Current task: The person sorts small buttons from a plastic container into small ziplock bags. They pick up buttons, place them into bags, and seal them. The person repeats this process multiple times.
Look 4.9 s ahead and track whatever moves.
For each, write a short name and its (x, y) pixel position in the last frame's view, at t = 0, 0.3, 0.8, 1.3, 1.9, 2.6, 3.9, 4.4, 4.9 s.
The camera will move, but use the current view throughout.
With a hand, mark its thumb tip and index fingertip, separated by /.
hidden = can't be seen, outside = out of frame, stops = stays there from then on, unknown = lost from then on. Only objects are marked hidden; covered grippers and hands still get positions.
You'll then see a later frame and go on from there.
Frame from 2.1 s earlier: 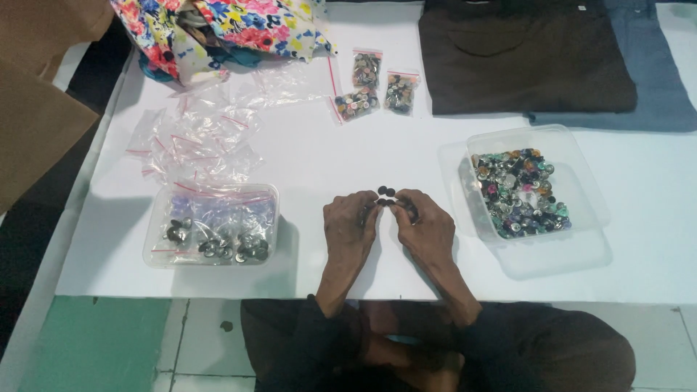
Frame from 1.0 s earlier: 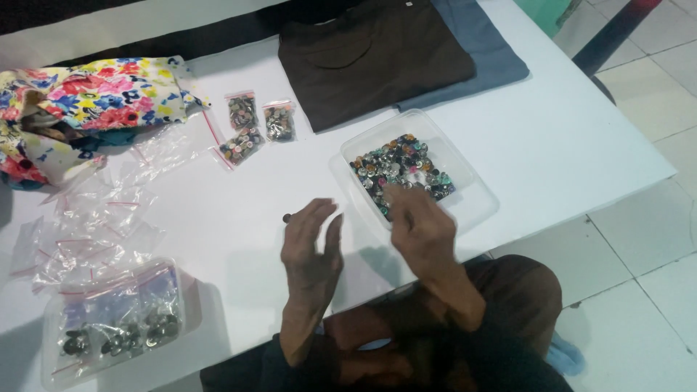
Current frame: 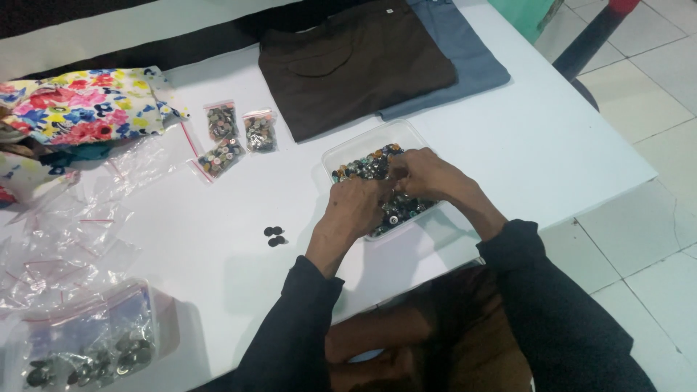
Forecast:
left hand: (372, 203)/(376, 202) (368, 183)/(375, 168) (367, 182)/(373, 166) (375, 182)/(380, 161) (374, 180)/(379, 164) (369, 174)/(377, 164) (376, 176)/(381, 166) (375, 168)/(377, 161) (260, 278)/(261, 274)
right hand: (398, 186)/(394, 183) (392, 171)/(383, 167) (398, 183)/(389, 176) (384, 176)/(378, 170) (391, 168)/(387, 161) (392, 161)/(383, 153) (402, 159)/(389, 152) (391, 165)/(383, 155) (282, 272)/(271, 272)

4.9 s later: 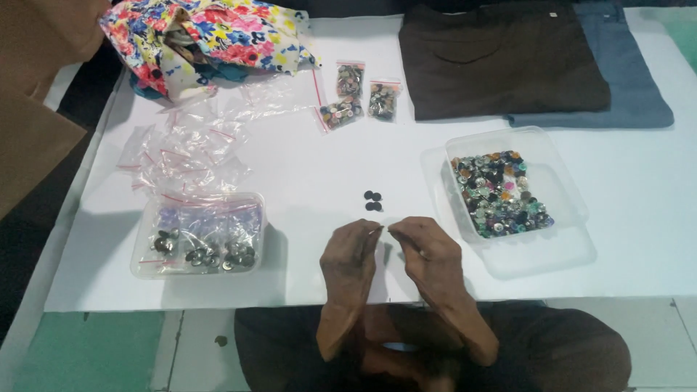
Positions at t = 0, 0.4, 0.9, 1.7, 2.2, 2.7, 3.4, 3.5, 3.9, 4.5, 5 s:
black button: (380, 229) (363, 215) stops
black button: (391, 230) (374, 217) stops
left hand: (376, 231)/(379, 227) (360, 219)/(356, 212) (355, 218)/(353, 213) (379, 231)/(364, 208) (497, 201)/(512, 193) (526, 186)/(525, 167) (500, 189)/(511, 184) stops
right hand: (398, 233)/(390, 229) (374, 218)/(369, 210) (368, 220)/(372, 208) (395, 226)/(401, 205) (541, 193)/(536, 190) (536, 173)/(526, 167) (549, 194)/(539, 189) (540, 185)/(525, 182) (538, 192)/(530, 187) (547, 171)/(530, 164) (532, 193)/(529, 187)

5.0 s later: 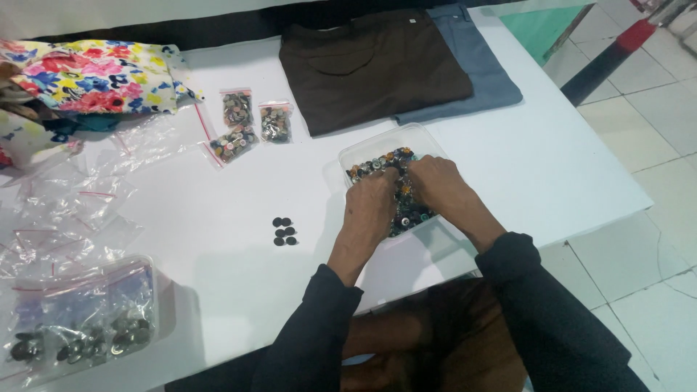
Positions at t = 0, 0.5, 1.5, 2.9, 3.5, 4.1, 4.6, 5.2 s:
small clear ziplock bag: hidden hidden hidden hidden hidden (123, 233) (137, 218) (195, 181)
left hand: (386, 192)/(393, 183) (389, 186)/(393, 175) (272, 267)/(269, 264) (266, 274)/(255, 259) (215, 247)/(194, 229) (201, 237)/(169, 222) (211, 245)/(182, 230) (211, 241)/(185, 224)
right hand: (418, 185)/(415, 180) (411, 171)/(394, 162) (299, 264)/(291, 260) (272, 266)/(278, 231) (187, 224)/(186, 218) (149, 238)/(127, 230) (158, 217)/(149, 215) (193, 186)/(192, 157)

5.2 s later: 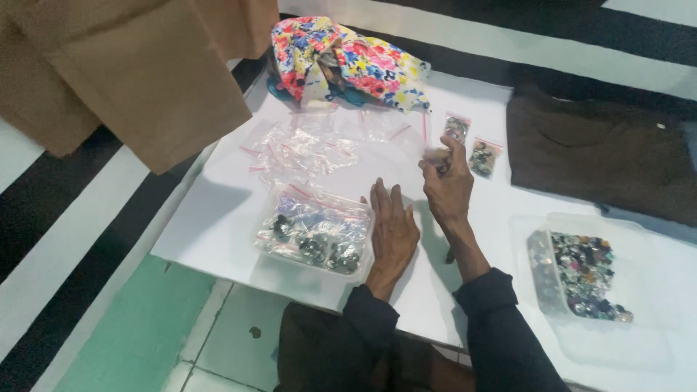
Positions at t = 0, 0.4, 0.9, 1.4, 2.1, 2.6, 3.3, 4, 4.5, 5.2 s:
black button: hidden (470, 260) (470, 260) (470, 260) (470, 260) (470, 260) (470, 260) (470, 255) (480, 224) hidden
small clear ziplock bag: (431, 159) (465, 201) (476, 205) (480, 221) (476, 226) (475, 232) (463, 232) (448, 236) (451, 240) (450, 231)
left hand: (409, 211)/(397, 187) (456, 203)/(445, 186) (475, 222)/(475, 220) (480, 229)/(486, 227) (466, 232)/(477, 226) (470, 227)/(474, 221) (451, 229)/(453, 233) (440, 233)/(436, 234) (446, 228)/(443, 222) (441, 224)/(442, 217)
right hand: (425, 162)/(441, 140) (491, 212)/(493, 179) (479, 220)/(482, 210) (487, 232)/(481, 216) (494, 236)/(496, 207) (492, 248)/(475, 239) (499, 244)/(490, 218) (470, 257)/(466, 247) (477, 227)/(475, 213) (472, 242)/(462, 231)

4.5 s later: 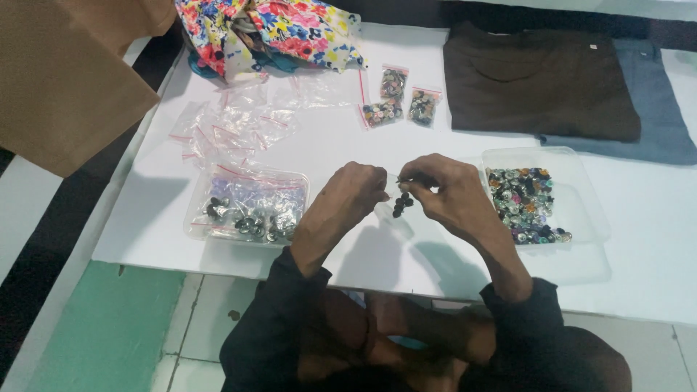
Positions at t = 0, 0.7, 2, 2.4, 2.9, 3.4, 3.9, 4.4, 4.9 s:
black button: (399, 208) (399, 208) (399, 208) (399, 208) (399, 208) (406, 186) hidden hidden hidden
black button: (396, 213) (396, 213) (396, 213) (396, 213) (396, 213) (409, 188) hidden hidden hidden
small clear ziplock bag: (387, 200) (383, 192) (379, 192) (377, 194) (376, 193) (373, 194) (354, 183) (357, 189) (357, 190)
left hand: (379, 190)/(379, 184) (374, 186)/(375, 179) (373, 189)/(371, 185) (371, 191)/(371, 188) (375, 188)/(374, 185) (369, 189)/(369, 185) (354, 181)/(352, 179) (352, 183)/(351, 182) (353, 186)/(351, 184)
right hand: (404, 184)/(400, 170) (413, 199)/(404, 189) (406, 203)/(391, 195) (415, 183)/(407, 174) (397, 173)/(389, 157) (407, 189)/(402, 180) (392, 174)/(388, 162) (393, 170)/(387, 164) (382, 207)/(380, 200)

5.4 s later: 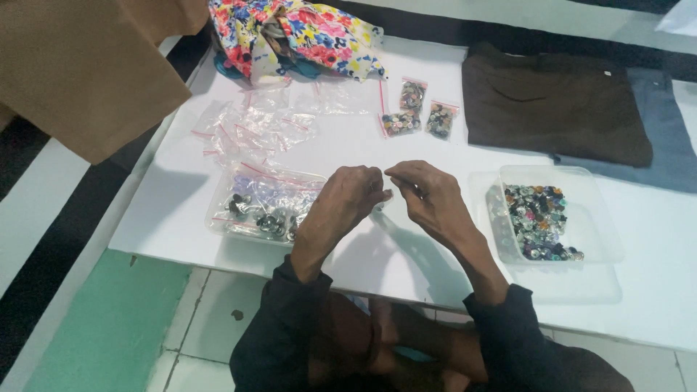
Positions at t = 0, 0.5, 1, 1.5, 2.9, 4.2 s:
small clear ziplock bag: (382, 196) (400, 197) (391, 211) (321, 222) (243, 209) (239, 197)
left hand: (380, 194)/(380, 192) (405, 193)/(390, 152) (394, 188)/(390, 188) (320, 188)/(322, 187) (236, 206)/(235, 164) (219, 168)/(223, 153)
right hand: (393, 179)/(385, 175) (402, 201)/(409, 154) (395, 196)/(388, 192) (331, 232)/(364, 165) (222, 253)/(233, 212) (241, 225)/(252, 193)

